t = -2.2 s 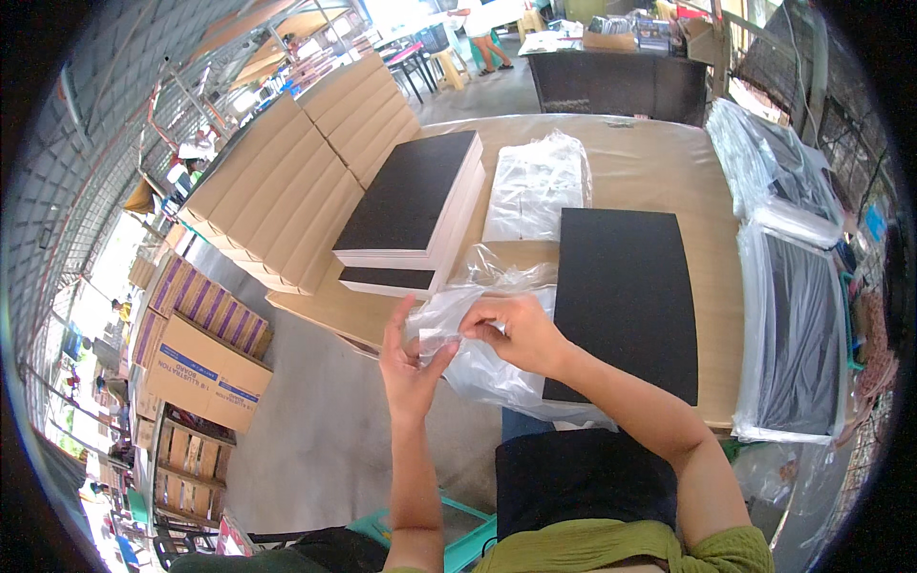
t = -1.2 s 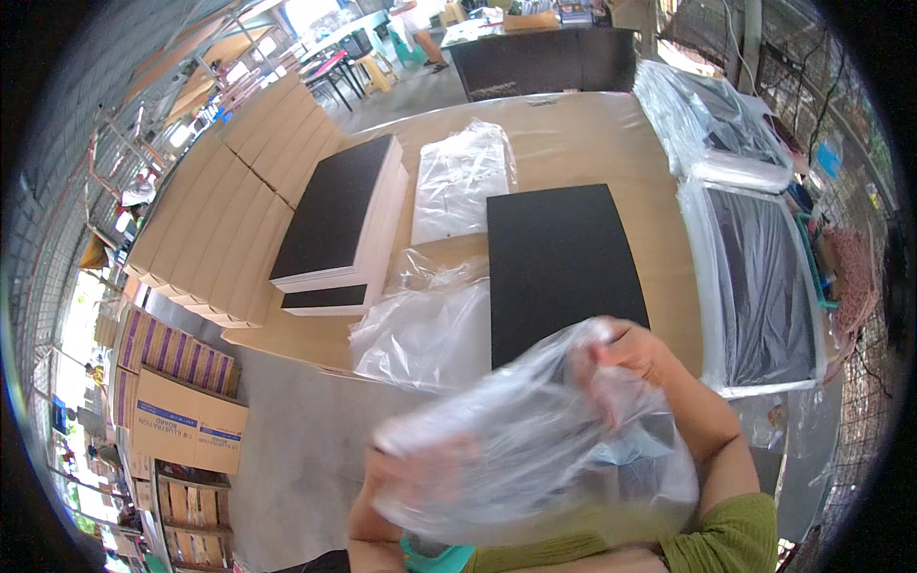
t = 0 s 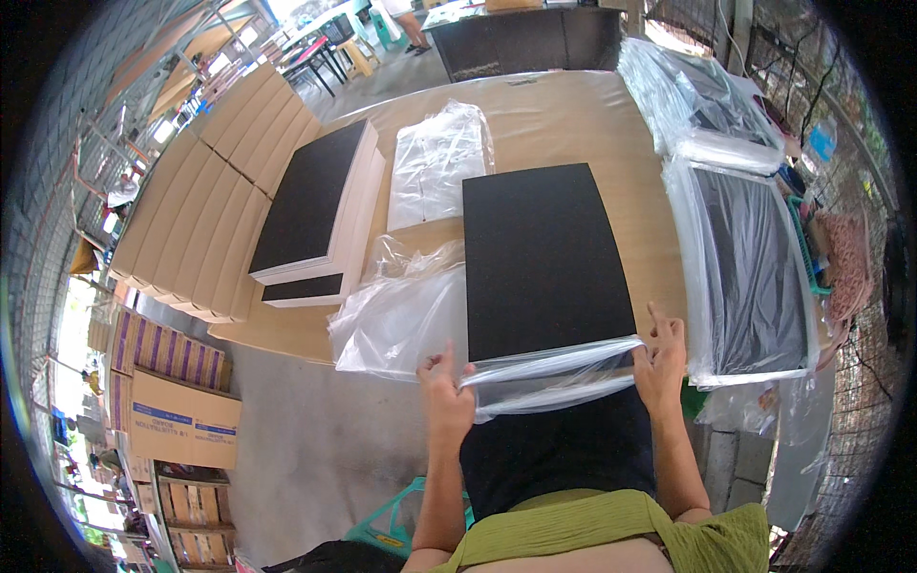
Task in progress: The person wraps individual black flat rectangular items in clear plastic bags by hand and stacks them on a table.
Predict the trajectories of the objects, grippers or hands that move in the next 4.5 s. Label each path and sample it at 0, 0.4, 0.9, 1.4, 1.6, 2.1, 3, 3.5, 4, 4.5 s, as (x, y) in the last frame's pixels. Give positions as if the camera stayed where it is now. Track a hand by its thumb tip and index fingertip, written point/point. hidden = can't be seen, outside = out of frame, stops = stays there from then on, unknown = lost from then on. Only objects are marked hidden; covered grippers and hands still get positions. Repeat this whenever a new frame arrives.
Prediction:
black and white flat board: (546, 262) (547, 276) (539, 337) (522, 230) (501, 187) (505, 161) (535, 392) (538, 376) (542, 366) (694, 285)
clear plastic bag: (552, 378) (553, 395) (557, 448) (515, 230) (479, 149) (499, 126) (520, 346) (535, 352) (543, 366) (700, 285)
left hand: (466, 367)/(451, 348) (468, 390)/(460, 368) (462, 444)/(449, 366) (249, 239)/(320, 170) (255, 210)/(246, 136) (392, 226)/(387, 217) (439, 414)/(437, 387) (442, 462)/(438, 424) (461, 509)/(456, 485) (578, 425)/(591, 413)
right hand: (645, 344)/(650, 327) (649, 361)/(647, 344) (655, 409)/(656, 395) (741, 183)/(721, 158) (699, 76)/(671, 75) (629, 187)/(616, 202) (609, 397)/(605, 343) (642, 446)/(627, 401) (636, 488)/(625, 469) (767, 394)/(761, 384)

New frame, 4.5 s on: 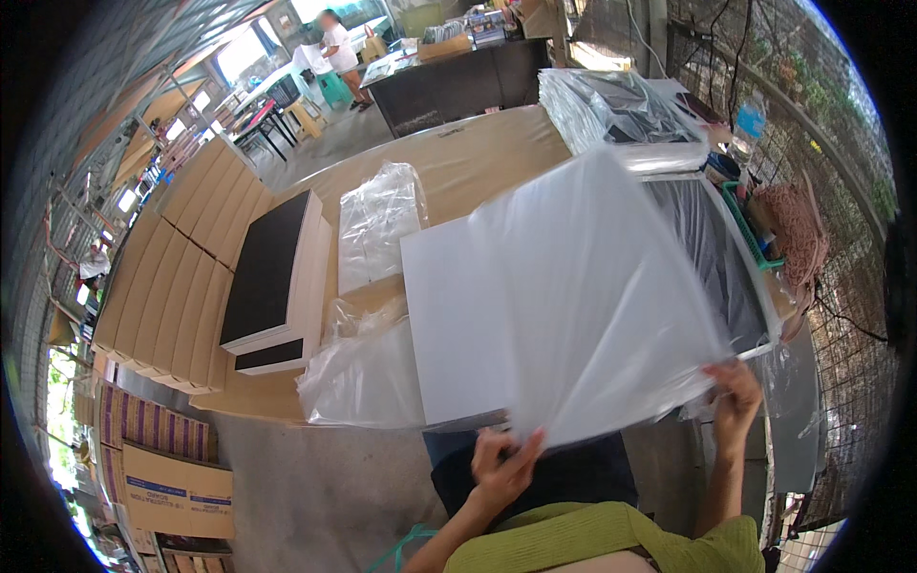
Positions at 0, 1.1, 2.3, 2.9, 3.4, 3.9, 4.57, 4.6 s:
black and white flat board: (602, 301) (681, 264) (615, 309) stops
clear plastic bag: (602, 301) (681, 264) (615, 309) stops
clear plastic bag: hidden hidden (358, 389) (344, 426) (393, 447) (428, 512) (495, 456) (459, 457)
left hand: (534, 448)/(539, 435) (661, 386)/(679, 361) (330, 419)/(316, 416) (336, 422)/(314, 409) (391, 446)/(423, 449) (343, 527)/(390, 519) (399, 502)/(426, 504) (371, 489)/(405, 495)
right hand: (721, 381)/(709, 374) (778, 344)/(777, 331) (395, 392)/(371, 375) (344, 403)/(337, 394) (341, 382)/(333, 381) (513, 487)/(485, 488) (544, 413)/(530, 406) (545, 410)/(531, 404)

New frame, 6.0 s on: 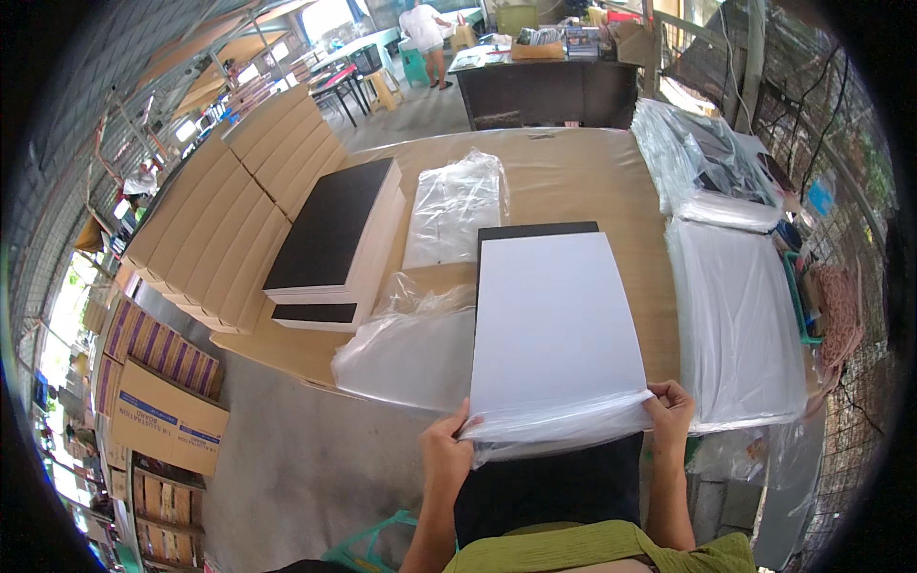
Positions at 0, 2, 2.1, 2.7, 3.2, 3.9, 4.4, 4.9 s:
black and white flat board: (553, 329) (550, 408) (555, 409) (557, 398) (756, 300) (746, 330) (742, 329) (735, 321)
clear plastic bag: (556, 425) (552, 401) (555, 406) (558, 398) (757, 300) (746, 330) (742, 329) (735, 321)
left hand: (466, 433)/(458, 390) (438, 506)/(438, 479) (437, 514)/(435, 485) (469, 527)/(467, 503) (677, 414)/(688, 410) (696, 429)/(709, 420) (703, 426)/(715, 415) (599, 403)/(601, 370)
right hand: (646, 401)/(645, 389) (628, 492)/(625, 464) (630, 500)/(627, 475) (641, 497)/(631, 478) (799, 435)/(810, 408) (796, 414)/(800, 404) (808, 392)/(803, 387) (825, 407)/(828, 401)

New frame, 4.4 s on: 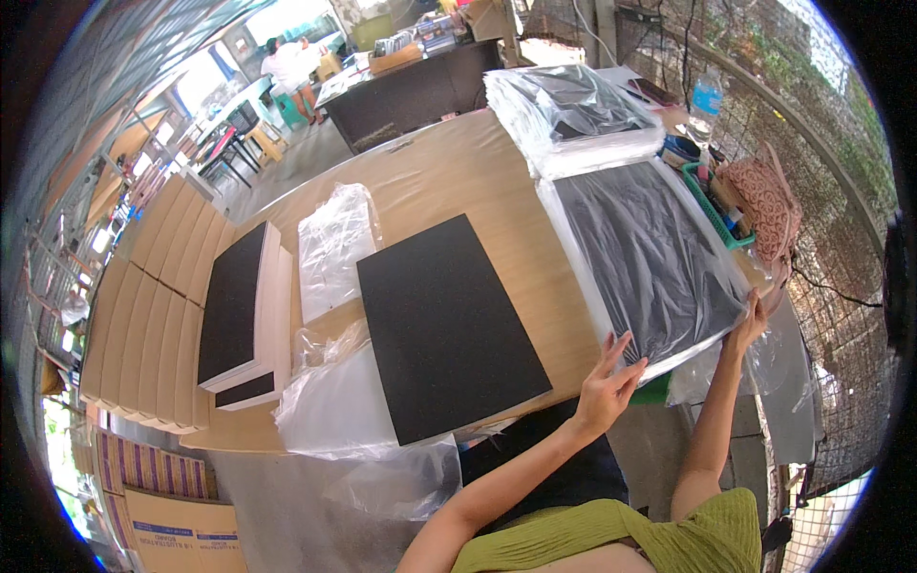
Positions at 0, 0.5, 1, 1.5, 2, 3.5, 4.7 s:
black and white flat board: (649, 261) (629, 261) stops
clear plastic bag: (649, 261) (629, 261) stops
black and white flat board: (449, 327) (449, 327) (449, 327) (449, 327) (449, 327) (449, 327) (372, 295)
clear plastic bag: hidden (320, 412) (334, 418) (315, 450) (326, 466) (457, 430) (292, 326)
left hand: (639, 374)/(645, 360) (502, 398)/(487, 367) (291, 445)/(282, 442) (284, 442)/(248, 427) (341, 479)/(377, 479) (386, 434)/(369, 418) (201, 358)/(182, 319)
right hand: (754, 291)/(748, 286) (779, 299)/(780, 291) (447, 365)/(441, 354) (298, 430)/(284, 419) (302, 426)/(297, 418) (550, 375)/(544, 359) (497, 162)/(496, 156)

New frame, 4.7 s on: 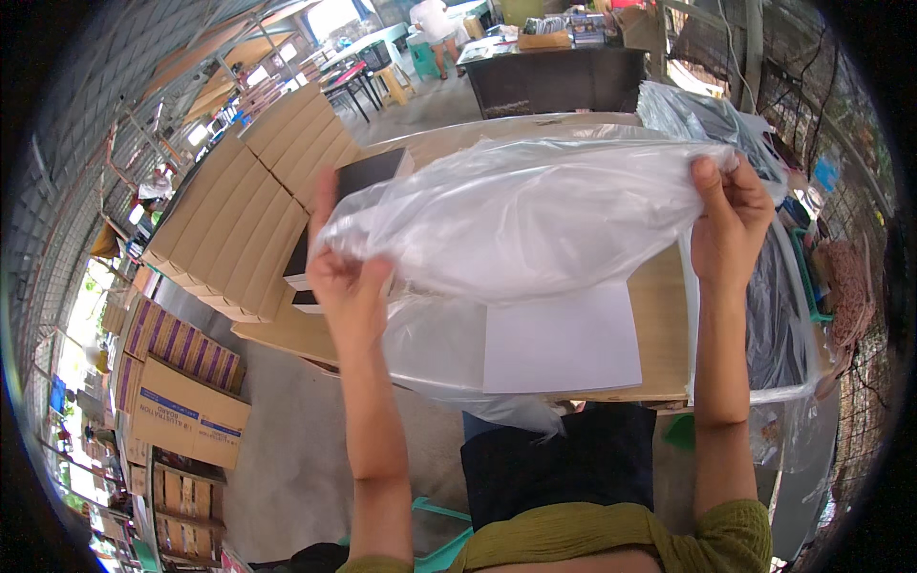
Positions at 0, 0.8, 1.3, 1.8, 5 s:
black and white flat board: (530, 236) (541, 266) (547, 397) (544, 379) (679, 316)
clear plastic bag: (523, 215) (531, 208) (534, 352) (540, 369) (679, 316)
left hand: (355, 229)/(339, 189) (496, 331)/(441, 283) (465, 442)/(461, 412) (455, 492)/(448, 459) (685, 437)/(695, 417)
right hand: (700, 158)/(695, 154) (628, 276)/(663, 219) (655, 403)/(631, 364) (661, 477)/(636, 449) unknown

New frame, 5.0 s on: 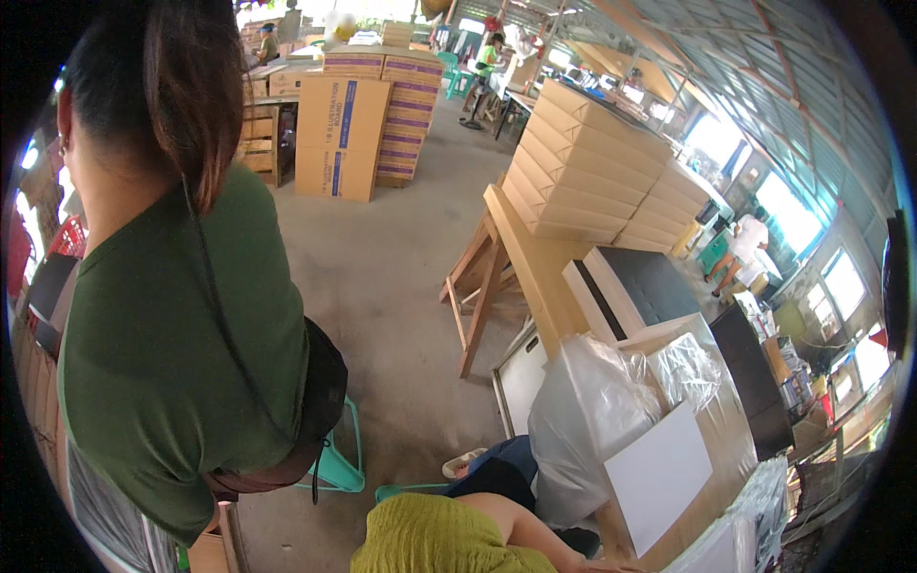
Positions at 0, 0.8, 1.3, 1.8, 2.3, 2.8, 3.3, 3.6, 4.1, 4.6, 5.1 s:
clear plastic bag: (587, 415) (587, 415) (587, 415) (587, 415) (587, 415) (587, 415) (595, 398) (607, 400) (614, 411) (615, 423) (574, 481)
left hand: outside (636, 541)/(657, 533) (570, 355)/(574, 338) (569, 356)/(571, 343) (568, 358)/(572, 334) (598, 354)/(599, 350) (560, 354)/(562, 349) (577, 368)/(577, 346) (609, 395)/(613, 357) (634, 396)/(624, 393) (592, 493)/(574, 504)

